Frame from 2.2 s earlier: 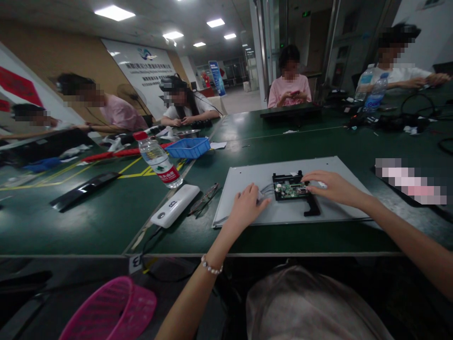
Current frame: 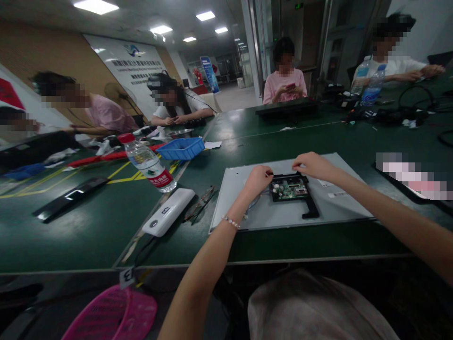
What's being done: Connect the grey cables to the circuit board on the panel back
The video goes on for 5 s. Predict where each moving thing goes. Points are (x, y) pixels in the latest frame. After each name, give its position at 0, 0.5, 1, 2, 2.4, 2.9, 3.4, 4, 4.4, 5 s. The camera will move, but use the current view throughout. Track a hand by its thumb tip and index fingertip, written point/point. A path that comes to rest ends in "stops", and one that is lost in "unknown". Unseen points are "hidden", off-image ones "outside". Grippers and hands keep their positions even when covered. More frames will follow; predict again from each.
short white tape strip: hidden hidden hidden hidden hidden hidden (325, 181) (316, 183) (311, 187) (309, 188)
left hand: (271, 175)/(274, 175) (277, 181)/(275, 162) (278, 201)/(279, 168) stops
right hand: (296, 167)/(294, 170) (312, 170)/(308, 167) (310, 165)/(308, 166) (294, 174)/(292, 177) (294, 176)/(291, 177) (320, 173)/(315, 170) (332, 182)/(327, 179) (320, 182)/(316, 182) (312, 187)/(307, 184) (310, 191)/(308, 187)

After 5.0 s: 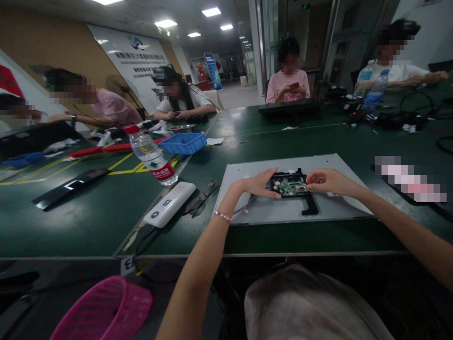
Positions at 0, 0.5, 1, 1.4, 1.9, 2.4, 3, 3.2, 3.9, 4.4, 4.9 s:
long white tape strip: hidden (250, 185) (252, 185) (258, 193) (262, 197) (263, 199) (260, 195) (254, 189) (244, 185) (243, 183) (242, 181)
short white tape strip: (309, 186) (313, 180) (311, 181) (310, 181) (312, 182) (311, 183) (312, 187) (312, 184) (322, 180) hidden hidden
left hand: (279, 199)/(279, 168) (260, 172)/(258, 160) (249, 178)/(251, 179) (250, 183)/(251, 183) (263, 197)/(257, 193) (267, 199)/(257, 194) (254, 192)/(253, 190) (252, 190)/(251, 189) (237, 180)/(242, 180) (276, 180)/(276, 161) (280, 189)/(277, 163)
right hand: (309, 188)/(307, 185) (313, 179)/(310, 178) (312, 179)/(308, 181) (312, 180)/(307, 181) (314, 178)/(309, 179) (315, 183)/(311, 184) (313, 188)/(313, 189) (314, 186)/(311, 184) (325, 182)/(324, 180) (317, 173)/(313, 167) (294, 169)/(288, 171)

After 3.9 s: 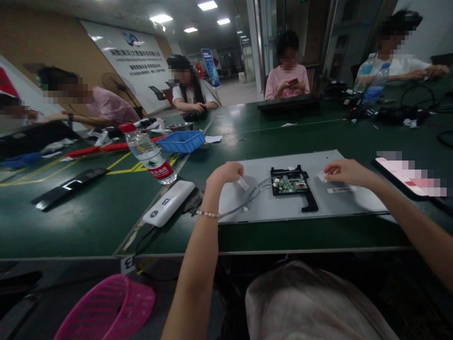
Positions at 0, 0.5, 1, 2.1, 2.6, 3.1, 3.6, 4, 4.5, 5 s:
left hand: (236, 178)/(242, 178) (275, 178)/(275, 158) (280, 186)/(276, 160) (286, 182)/(282, 156) (285, 181)/(282, 164) (285, 181)/(281, 163) (285, 181)/(281, 163) (287, 181)/(284, 161) (290, 187)/(290, 168) (290, 186)/(290, 170)
right hand: (324, 178)/(324, 177) (316, 170)/(312, 164) (293, 166)/(287, 168) (306, 166)/(305, 166) (299, 162)/(295, 164) (295, 169)/(291, 169) (296, 169)/(291, 171) (318, 166)/(315, 162) (325, 176)/(321, 175) (328, 179)/(324, 179)

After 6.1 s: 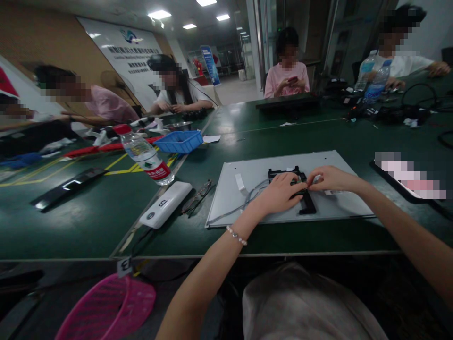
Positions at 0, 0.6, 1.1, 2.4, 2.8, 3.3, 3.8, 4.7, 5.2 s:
long white tape strip: (240, 181) (241, 183) (241, 185) (255, 193) (255, 194) (255, 196) (251, 189) (247, 185) (244, 182)
left hand: (301, 197)/(309, 187) (252, 167)/(252, 159) (236, 178)/(240, 177) (253, 196)/(253, 191) (254, 198)/(253, 190) (252, 192)/(249, 190) (250, 185)/(247, 180) (240, 178)/(244, 179) (273, 182)/(275, 167)
right hand: (312, 189)/(309, 189) (309, 178)/(307, 181) (308, 178)/(306, 180) (266, 206)/(259, 201) (261, 219)/(259, 207) (261, 226)/(264, 214) (279, 199)/(275, 196) (318, 180)/(314, 179) (317, 186)/(310, 182)

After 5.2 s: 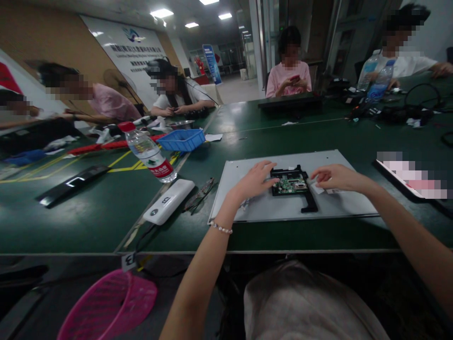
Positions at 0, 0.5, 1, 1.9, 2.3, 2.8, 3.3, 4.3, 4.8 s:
left hand: (276, 180)/(277, 165) (285, 194)/(281, 166) (284, 192)/(280, 164) (237, 174)/(244, 173) (249, 168)/(249, 160) (280, 192)/(276, 166) (280, 192)/(276, 167) (239, 171)/(240, 166) (243, 171)/(245, 171)
right hand: (319, 185)/(312, 181) (307, 171)/(303, 165) (295, 161)/(292, 162) (306, 160)/(302, 160) (303, 165)/(300, 164) (298, 161)/(295, 162) (295, 169)/(291, 169) (296, 160)/(291, 162) (295, 162)/(290, 163)

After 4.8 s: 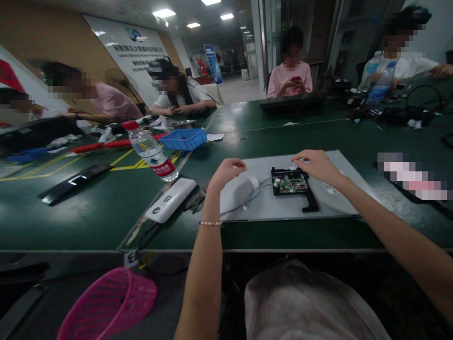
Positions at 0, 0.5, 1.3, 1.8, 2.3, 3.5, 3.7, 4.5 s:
long white tape strip: (252, 178) (257, 189) (260, 196) (253, 182) stops
short white tape strip: hidden hidden hidden hidden (325, 177) (309, 184) (308, 186) (313, 184)
left hand: (245, 171)/(246, 171) (253, 181)/(253, 180) (261, 193)/(258, 184) (280, 180)/(280, 173) (296, 194)/(301, 183) (296, 192)/(300, 186) (295, 193)/(301, 185) (258, 173)/(254, 166)
right hand: (296, 162)/(291, 162) (281, 180)/(271, 177) (269, 216)/(266, 213) (324, 175)/(325, 172) (327, 179)/(321, 175) (311, 187)/(309, 186) (312, 187)/(309, 185) (315, 188)/(312, 185)

